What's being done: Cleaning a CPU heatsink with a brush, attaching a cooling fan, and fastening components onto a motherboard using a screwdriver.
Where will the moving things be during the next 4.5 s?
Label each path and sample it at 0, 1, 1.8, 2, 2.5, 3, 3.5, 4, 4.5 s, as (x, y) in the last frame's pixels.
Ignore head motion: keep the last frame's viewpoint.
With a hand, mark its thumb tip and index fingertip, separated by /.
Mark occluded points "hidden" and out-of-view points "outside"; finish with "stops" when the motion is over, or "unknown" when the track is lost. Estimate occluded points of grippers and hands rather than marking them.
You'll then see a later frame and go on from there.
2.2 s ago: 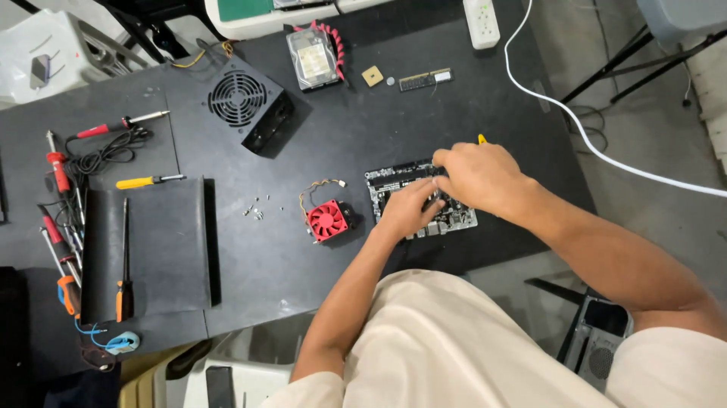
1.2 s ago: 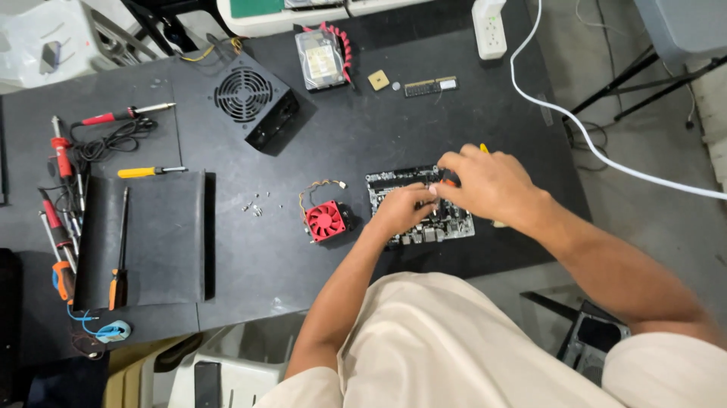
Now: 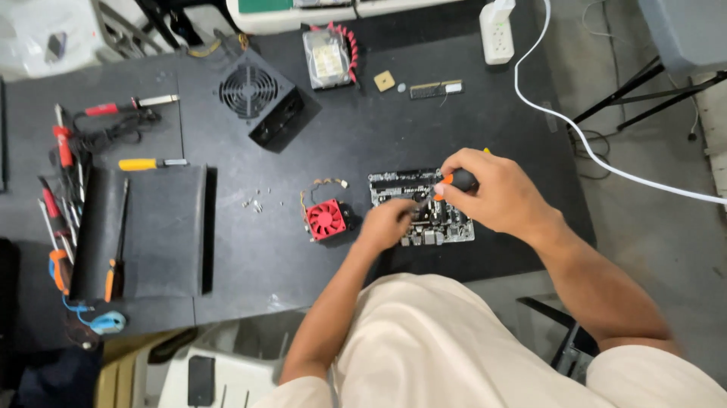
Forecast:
orange and black handled screwdriver with silver shaft: (448, 181) (389, 197) (386, 207) (386, 207) (381, 206) (377, 200) (384, 195) stops
left hand: (409, 216)/(415, 205) (375, 228)/(380, 213) (385, 235)/(381, 215) (387, 235)/(382, 214) (382, 219)/(387, 204) (383, 213)/(383, 213) (390, 210)/(387, 199) (386, 205)/(377, 200) (393, 217)/(387, 206)
right hand: (442, 186)/(443, 173) (384, 199)/(390, 193) (376, 215)/(405, 201) (387, 215)/(402, 202) (375, 216)/(364, 196) (369, 211)/(363, 177) (369, 200)/(378, 179) (364, 200)/(379, 179) (371, 199)/(381, 178)

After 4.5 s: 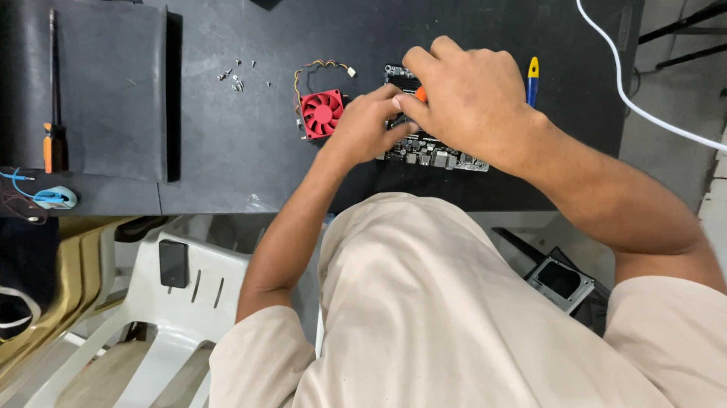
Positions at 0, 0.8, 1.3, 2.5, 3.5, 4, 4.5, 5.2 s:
orange and black handled screwdriver with silver shaft: (421, 94) (431, 90) (434, 70) (434, 69) (428, 76) (425, 80) hidden hidden
left hand: (415, 127)/(410, 112) (390, 125)/(387, 129) (384, 127)/(385, 132) (406, 123)/(396, 96) stops
right hand: (400, 99)/(418, 71) (429, 99)/(424, 81) (429, 74)/(433, 67) (417, 68)/(454, 64) (427, 78)/(436, 68) (430, 90)/(430, 78) (413, 69)/(421, 63) (401, 77)/(422, 41)

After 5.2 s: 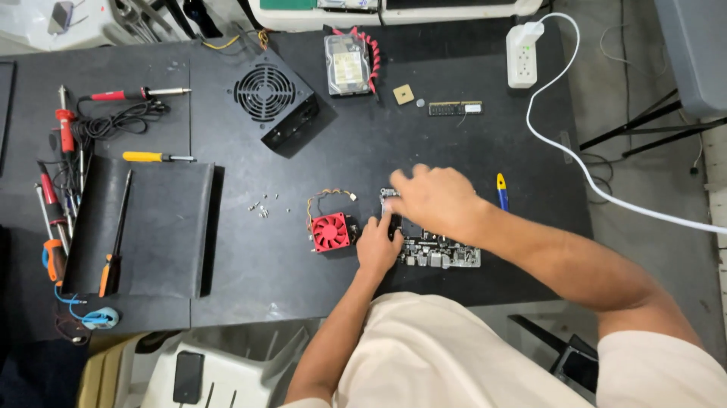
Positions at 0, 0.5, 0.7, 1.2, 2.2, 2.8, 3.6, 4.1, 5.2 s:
orange and black handled screwdriver with silver shaft: hidden hidden hidden hidden hidden hidden (448, 196) (529, 212) (520, 205)
black plastic cooler bracket: hidden hidden hidden hidden hidden hidden (392, 226) (394, 223) (360, 174)
left hand: (397, 232)/(389, 213) (392, 213)/(395, 217) (393, 210)/(390, 216) (396, 211)/(398, 215) (400, 215)/(397, 213) (391, 217)/(387, 221) (394, 222)/(387, 217) (393, 218)/(389, 218) (420, 198)/(409, 205)
right hand: (387, 205)/(400, 178) (396, 217)/(391, 199) (378, 211)/(400, 195) (385, 209)/(394, 190) (383, 204)/(396, 190) (399, 209)/(386, 197) (458, 187)/(454, 176) (569, 217)/(567, 221) (549, 224)/(544, 226)

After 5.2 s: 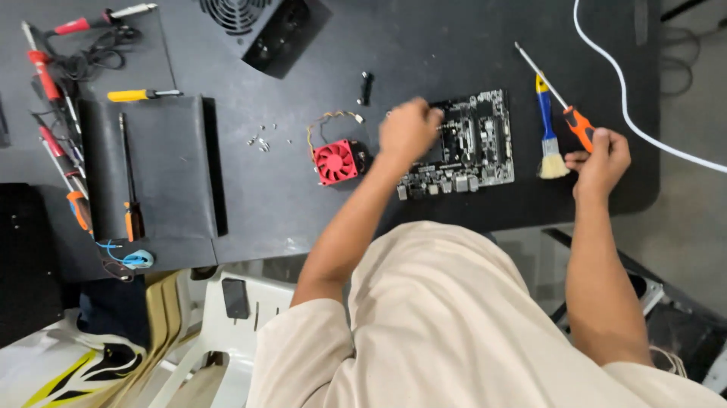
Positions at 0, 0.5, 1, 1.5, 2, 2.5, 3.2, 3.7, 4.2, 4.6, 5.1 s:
orange and black handled screwdriver with silver shaft: (566, 109) (567, 109) (568, 110) (567, 110) (595, 119) (537, 155) (511, 157) (504, 155) (487, 155) (499, 160) (547, 201)
black plastic cooler bracket: (450, 143) (456, 140) (458, 144) (461, 145) (452, 149) (453, 148) (452, 148) (452, 148) (452, 149) (453, 149) (381, 81)
left hand: (437, 112)/(425, 122) (458, 145)/(446, 136) (458, 150)/(449, 141) (464, 152)/(453, 131) (451, 171)/(453, 131) (454, 168)/(454, 128) (454, 169)/(455, 128) (456, 169)/(455, 129) (457, 168)/(455, 128) (465, 170)/(457, 128) (390, 101)/(393, 57)
right hand: (602, 130)/(595, 133) (604, 131)/(595, 136) (603, 131)/(595, 135) (601, 133)/(596, 134) (656, 132)/(663, 138) (567, 134)/(572, 142) (522, 136)/(528, 143) (519, 129)/(528, 136) (468, 179)/(491, 131) (529, 169)/(497, 153) (598, 211)/(602, 195)

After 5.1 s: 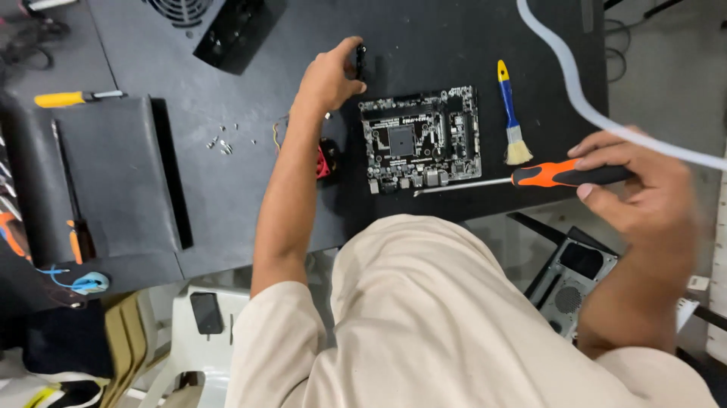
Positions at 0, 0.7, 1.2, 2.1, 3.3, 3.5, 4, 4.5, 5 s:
orange and black handled screwdriver with silver shaft: (528, 177) (601, 147) (581, 132) (579, 121) (573, 109) (558, 124) (546, 136) (573, 151) (553, 180)
black motherboard: (420, 139) (420, 139) (420, 139) (420, 139) (420, 139) (425, 138) (424, 137) (452, 100) (411, 77)
blue and yellow paintbrush: (510, 113) (510, 113) (510, 113) (510, 113) (510, 113) (510, 113) (510, 113) (510, 113) (494, 84)
black plastic cooler bracket: (350, 67) (336, 69) (331, 83) stops
left hand: (360, 89)/(360, 41) (346, 82)/(335, 42) (440, 150)/(445, 117) (367, 76)/(369, 75) (415, 140)/(406, 120) (422, 179)/(416, 132) (411, 187)/(412, 159) (431, 112)/(411, 118) (409, 66)/(364, 77)
right hand: (578, 183)/(581, 166) (656, 166)/(664, 146) (634, 149)/(644, 137) (607, 144)/(613, 137) (567, 147)/(589, 143) (529, 166)/(547, 149) (509, 158)/(527, 145) (518, 153)/(522, 146) (473, 109)/(489, 86)

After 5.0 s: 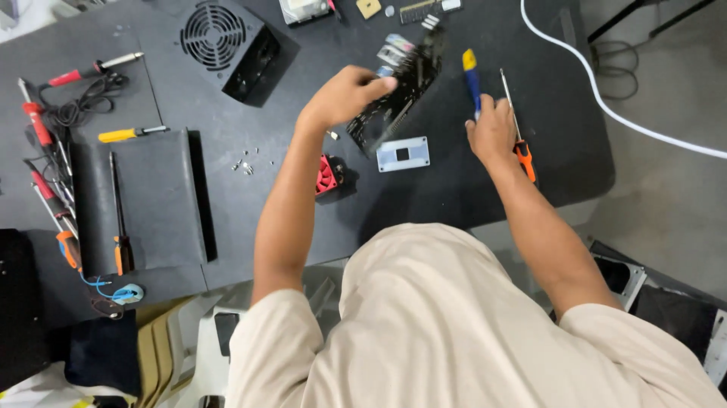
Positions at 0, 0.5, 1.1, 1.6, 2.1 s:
black motherboard: (398, 88) (368, 108) (397, 127) (401, 127) (392, 150)
blue and yellow paintbrush: (475, 91) (418, 173) (361, 174) (354, 171) (440, 61)
left hand: (395, 80)/(357, 91) (342, 114)/(356, 118) (359, 144)/(373, 143) (355, 148)/(370, 150) (342, 153)/(352, 159)
right hand: (469, 122)/(482, 100) (421, 194)/(417, 183) (388, 192)/(381, 187) (393, 186)/(383, 183) (423, 61)/(418, 67)

